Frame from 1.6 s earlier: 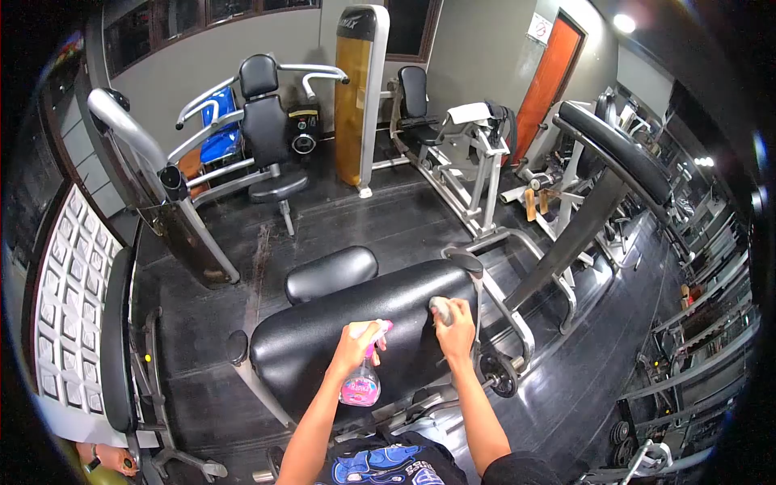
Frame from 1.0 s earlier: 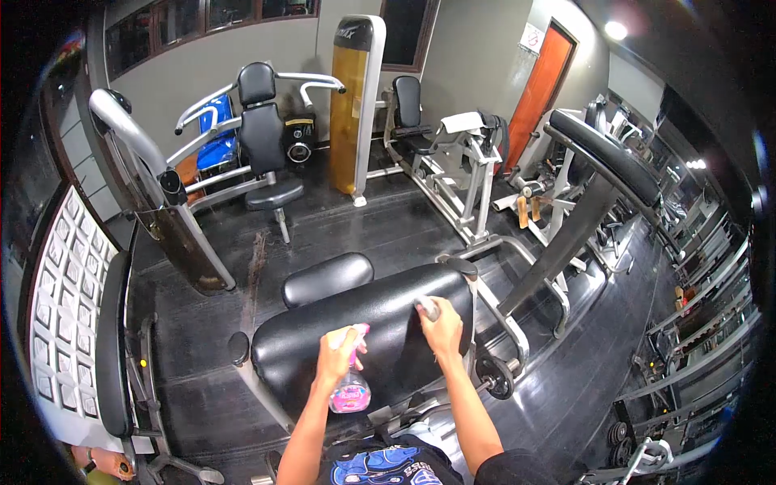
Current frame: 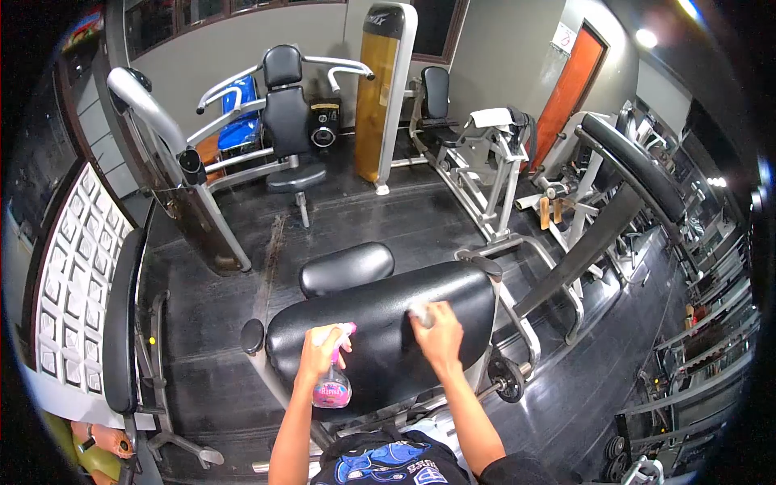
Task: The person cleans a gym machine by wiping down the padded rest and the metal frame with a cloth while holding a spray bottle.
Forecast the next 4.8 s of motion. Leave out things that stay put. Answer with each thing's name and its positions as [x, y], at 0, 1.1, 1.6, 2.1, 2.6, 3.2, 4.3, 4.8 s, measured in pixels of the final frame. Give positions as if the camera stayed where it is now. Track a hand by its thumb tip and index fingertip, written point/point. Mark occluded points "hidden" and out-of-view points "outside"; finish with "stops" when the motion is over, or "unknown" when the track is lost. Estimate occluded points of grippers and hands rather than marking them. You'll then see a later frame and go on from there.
clear spray bottle with pink nozzle: [332, 377] [356, 397] [335, 411] [316, 396] [290, 393] [287, 395] [294, 393] [289, 397]
small gray cloth: [420, 313] [409, 328] [411, 314] [369, 323] [365, 321] [348, 356] [324, 350] [325, 341]
left hand: [340, 327]/[353, 331] [359, 346]/[363, 362] [315, 362]/[325, 358] [315, 347]/[328, 347] [286, 353]/[304, 358] [292, 366]/[303, 367] [290, 360]/[302, 366] [273, 364]/[289, 362]
right hand: [415, 317]/[423, 306] [406, 333]/[410, 317] [408, 321]/[409, 308] [367, 329]/[369, 315] [363, 325]/[370, 314] [346, 362]/[347, 348] [325, 355]/[325, 340] [321, 345]/[324, 333]

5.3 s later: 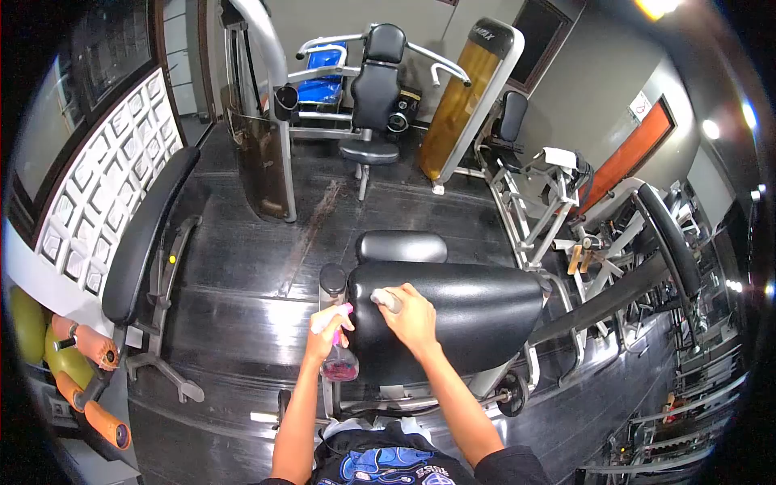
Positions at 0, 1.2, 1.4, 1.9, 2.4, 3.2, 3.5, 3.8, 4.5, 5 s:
clear spray bottle with pink nozzle: [339, 352] [322, 368] [321, 370] [325, 378] [322, 385] [329, 379] [329, 378] [332, 378] [319, 385] [319, 392]
small gray cloth: [386, 299] [394, 294] [392, 284] [390, 301] [356, 300] [378, 336] [398, 312] [371, 344] [365, 332] [347, 325]
left hand: [341, 314]/[351, 312] [328, 331]/[336, 332] [328, 333]/[336, 333] [331, 341]/[340, 342] [324, 347]/[334, 346] [333, 342]/[343, 340] [335, 340]/[345, 340] [342, 341]/[348, 347] [325, 357]/[329, 360] [327, 363]/[330, 367]
right hand: [384, 305]/[387, 291] [393, 295]/[396, 284] [390, 288]/[393, 277] [386, 307]/[389, 292] [357, 310]/[357, 293] [382, 338]/[377, 322] [397, 317]/[399, 300] [371, 350]/[368, 333] [374, 340]/[361, 323] [357, 322]/[358, 320]

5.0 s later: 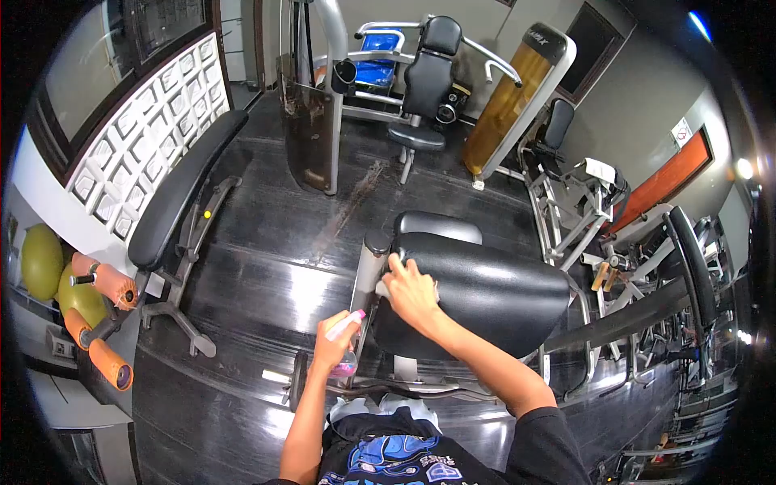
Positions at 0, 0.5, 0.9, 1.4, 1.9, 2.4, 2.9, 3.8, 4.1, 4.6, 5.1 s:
clear spray bottle with pink nozzle: [344, 350] [350, 347] [366, 342] [369, 343] [377, 341] [391, 340] [403, 332] stops
small gray cloth: [383, 289] [421, 291] [423, 319] [427, 326] [439, 326] [451, 306] [465, 293] [473, 315] [473, 314] [483, 303] [495, 301]
left hand: [358, 322]/[360, 328] [367, 321]/[366, 328] [385, 329]/[380, 331] [387, 327]/[385, 328] [393, 324]/[394, 325] [411, 322]/[411, 323] [423, 313]/[422, 317] stops
right hand: [394, 287]/[394, 285] [424, 300]/[420, 281] [424, 326]/[422, 310] [427, 331]/[426, 317] [440, 329]/[441, 315] [448, 310]/[457, 295] [463, 298]/[471, 285] [473, 321]/[482, 306] [468, 321]/[479, 306] [481, 308]/[491, 295] [493, 304]/[504, 293]

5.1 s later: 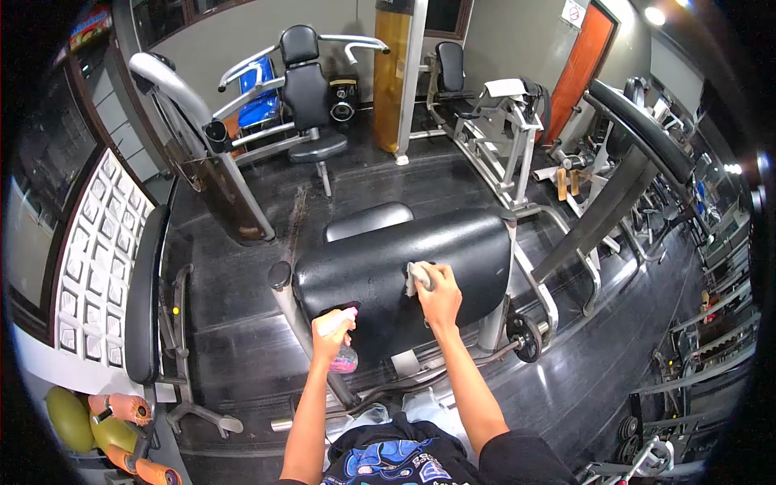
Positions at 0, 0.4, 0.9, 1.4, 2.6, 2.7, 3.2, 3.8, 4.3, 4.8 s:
clear spray bottle with pink nozzle: [343, 346] [344, 346] [392, 342] [401, 353] [421, 349] [420, 346] [426, 333] [428, 321] stops
small gray cloth: [418, 276] [424, 309] [445, 309] [422, 279] [446, 300] [450, 286] [461, 288] [460, 274] [461, 262] [470, 253]
left hand: [349, 319]/[353, 321] [349, 318]/[353, 319] [399, 310]/[399, 318] [392, 321]/[395, 322] [415, 317]/[419, 320] [418, 315]/[421, 313] [430, 303]/[432, 305] [441, 294]/[440, 299] stops
right hand: [418, 280]/[422, 264] [425, 311]/[427, 297] [440, 311]/[442, 297] [421, 288]/[421, 270] [446, 308]/[442, 293] [451, 295]/[449, 278] [462, 297]/[461, 281] [455, 280]/[460, 264] [459, 269]/[461, 256] [468, 261]/[470, 248]

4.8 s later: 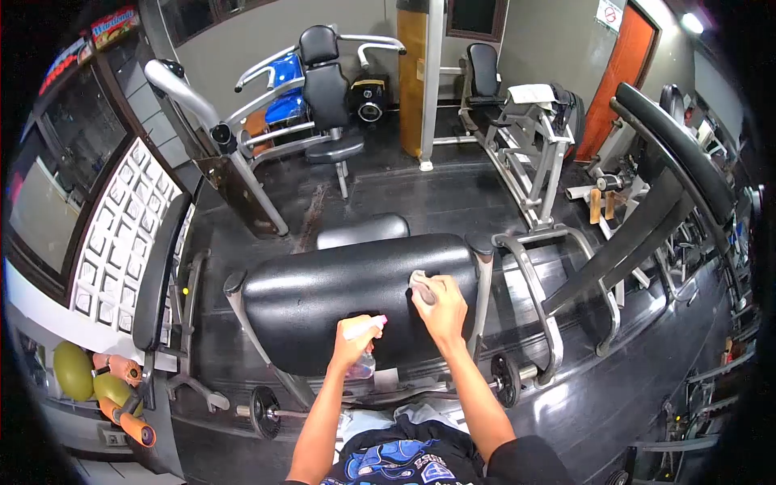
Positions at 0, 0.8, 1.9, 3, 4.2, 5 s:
clear spray bottle with pink nozzle: [361, 352] [363, 351] [408, 339] [406, 340] [413, 348] [398, 366]
small gray cloth: [422, 287] [436, 322] [454, 320] [476, 319] [472, 329] [461, 317]
left hand: [378, 328]/[380, 332] [378, 327]/[382, 326] [430, 313]/[430, 316] [423, 315]/[426, 319] [427, 328]/[426, 331] [418, 340]/[414, 347]
right hand: [418, 295]/[422, 282] [432, 327]/[433, 315] [449, 322]/[453, 312] [478, 312]/[481, 304] [467, 327]/[473, 320] [454, 318]/[461, 310]

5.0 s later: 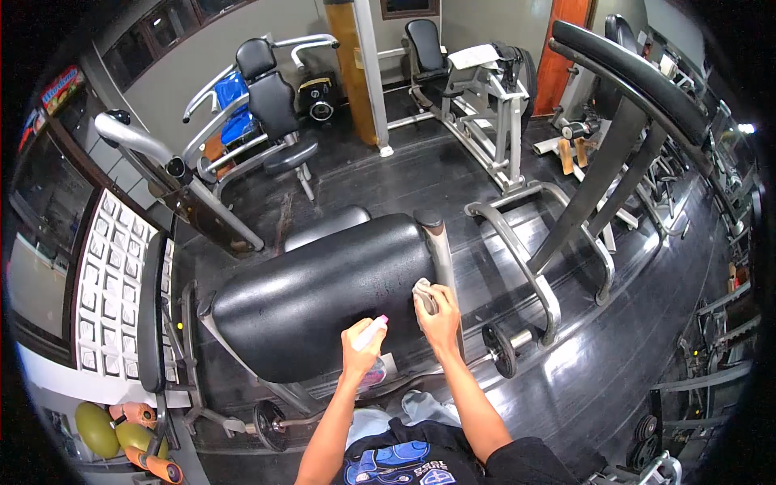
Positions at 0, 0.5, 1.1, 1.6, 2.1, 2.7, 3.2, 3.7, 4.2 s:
clear spray bottle with pink nozzle: [369, 358] [354, 366] [346, 372] [348, 374] [342, 377] [334, 376] [312, 380] [280, 379] [275, 378]
small gray cloth: [424, 296] [413, 282] [403, 297] [395, 302] [393, 290] [382, 301] [377, 311] [373, 326] [364, 331]
left hand: [383, 328]/[382, 336] [361, 337]/[365, 339] [350, 346]/[353, 348] [351, 348]/[356, 348] [346, 348]/[349, 348] [335, 347]/[340, 346] [313, 351]/[318, 351] [285, 353]/[292, 352] [286, 360]/[290, 362]
right hand: [418, 299]/[423, 288] [408, 289]/[412, 279] [398, 300]/[401, 289] [391, 307]/[391, 296] [391, 294]/[391, 285] [378, 307]/[377, 296] [373, 313]/[374, 303] [368, 321]/[375, 313] [362, 322]/[370, 316]

